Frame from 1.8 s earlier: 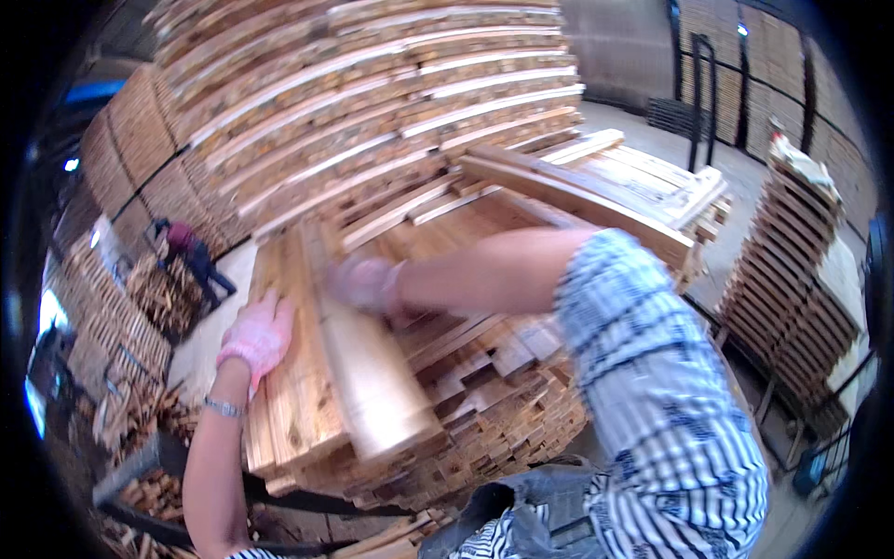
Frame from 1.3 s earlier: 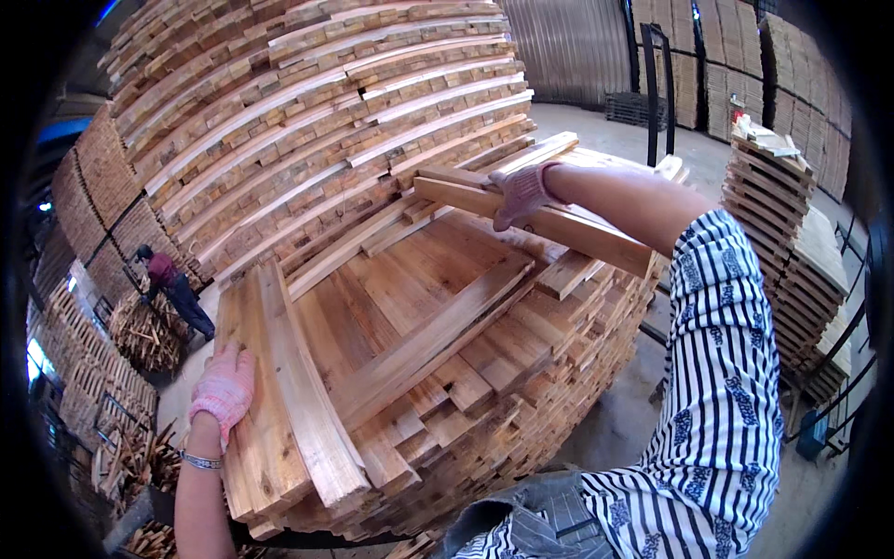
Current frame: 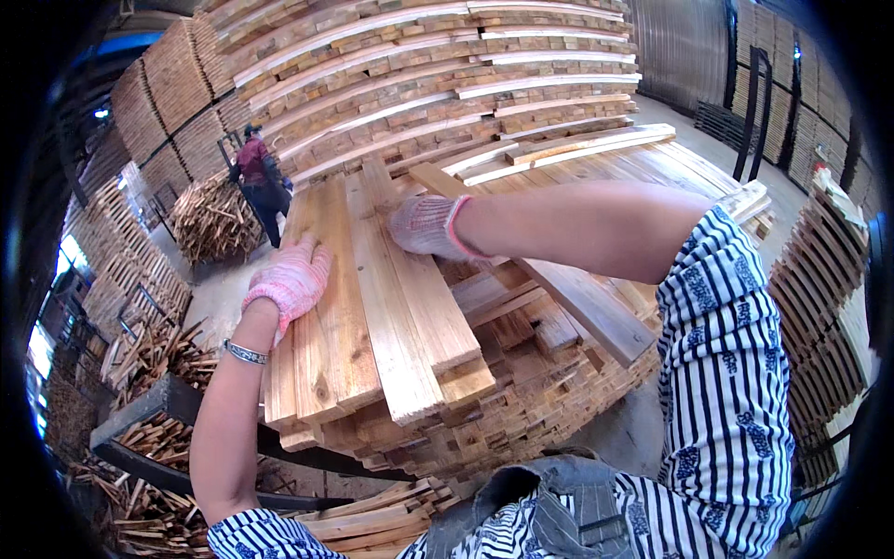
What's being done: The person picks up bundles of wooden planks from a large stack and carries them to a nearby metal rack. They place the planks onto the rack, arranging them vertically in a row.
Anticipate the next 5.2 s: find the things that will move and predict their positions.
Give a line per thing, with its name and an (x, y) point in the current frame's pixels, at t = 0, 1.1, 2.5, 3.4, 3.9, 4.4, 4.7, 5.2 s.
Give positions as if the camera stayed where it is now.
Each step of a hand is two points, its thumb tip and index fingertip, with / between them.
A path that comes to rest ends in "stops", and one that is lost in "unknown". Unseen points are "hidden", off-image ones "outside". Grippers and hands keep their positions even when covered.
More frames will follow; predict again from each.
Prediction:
tan wooden plank: (416, 268) (373, 269) hidden hidden hidden hidden hidden hidden
left hand: (314, 257)/(300, 244) (311, 255)/(298, 250) outside outside outside outside outside outside
right hand: (412, 251)/(406, 238) (379, 483)/(303, 436) (563, 525)/(576, 526) outside/(460, 555) outside outside outside outside

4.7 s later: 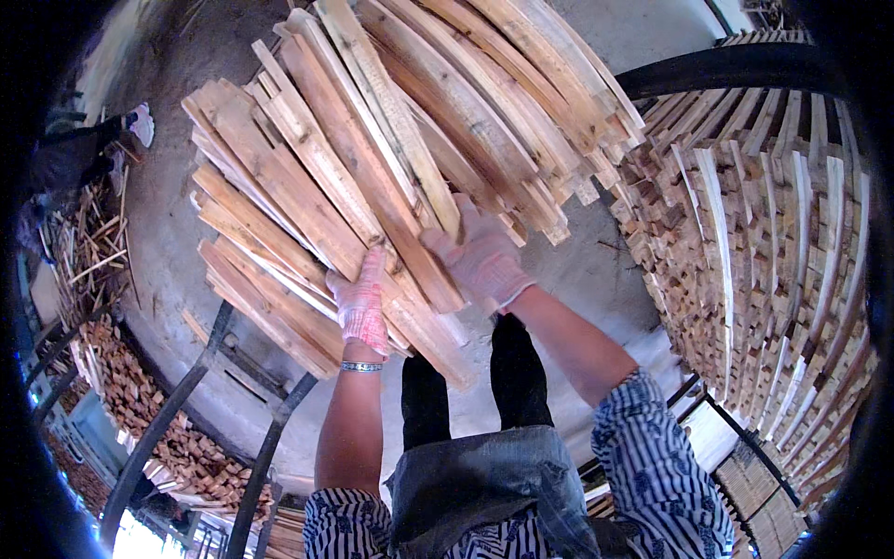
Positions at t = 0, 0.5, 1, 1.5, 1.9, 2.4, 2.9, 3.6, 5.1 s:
bundle of wooden planks: (360, 189) (351, 218) (358, 252) (387, 325) outside hidden outside hidden hidden
left hand: (380, 250)/(341, 260) (376, 305)/(350, 299) (379, 336)/(392, 313) (468, 398)/(437, 350) (496, 426)/(503, 383) (421, 492)/(513, 439) (440, 427)/(492, 389) unknown
right hand: (428, 233)/(464, 200) (427, 268)/(454, 238) (484, 308)/(480, 273) (540, 354)/(517, 344) (578, 417)/(557, 339) (559, 524)/(541, 449) (464, 406)/(480, 374) unknown

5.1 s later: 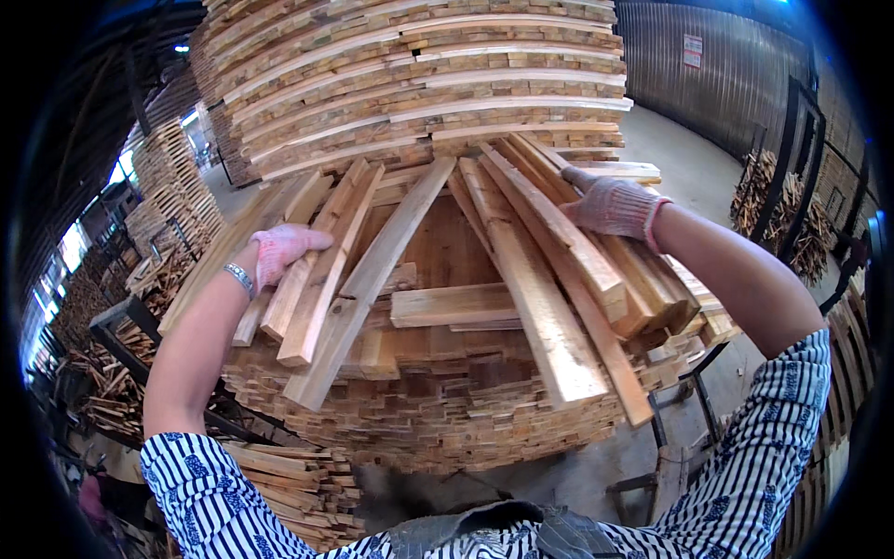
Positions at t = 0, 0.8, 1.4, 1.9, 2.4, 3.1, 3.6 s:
golden wooden plank: (528, 277) (528, 277) (274, 268) (259, 279) stops
greyish plank with dark knot: hidden (369, 288) (350, 282) (290, 278) (278, 279) stops
light knotted plank: hidden hidden hidden (569, 262) (503, 233) (407, 245) (335, 279)
long reddish plank: (576, 286) hidden hidden (323, 291) stops
left hand: (334, 235)/(332, 242) (301, 211)/(294, 195) (300, 247)/(299, 222) (283, 229)/(293, 201) (279, 237)/(290, 219) (288, 238)/(300, 223) (282, 234)/(294, 218)
right hand: (562, 209)/(566, 167) (389, 243)/(403, 210) (370, 247)/(362, 234) (318, 230)/(320, 199) (446, 194)/(458, 188) (371, 203)/(379, 202) (346, 238)/(338, 222)

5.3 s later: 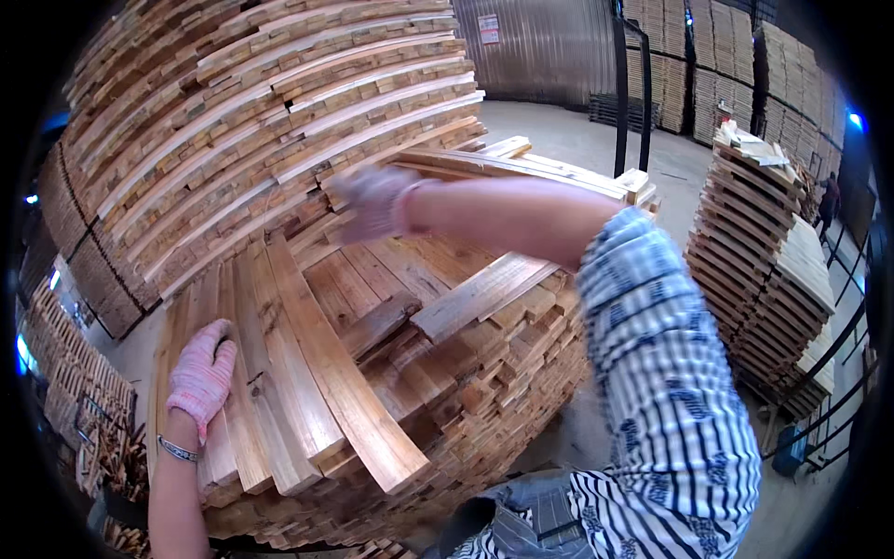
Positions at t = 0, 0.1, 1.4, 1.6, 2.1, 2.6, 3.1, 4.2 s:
tan wooden plank: hidden hidden (385, 311) (399, 292) (417, 272) (405, 272) (344, 316) (344, 316)
brown wooden plank: hidden hidden (365, 274) (376, 256) (449, 228) (442, 241) stops
right hand: (324, 248)/(332, 228) (378, 218)/(375, 194) (308, 273)/(318, 274) (329, 264)/(330, 256) (389, 220)/(407, 204) (351, 263)/(344, 237) (364, 226)/(364, 206) (518, 191)/(501, 172)

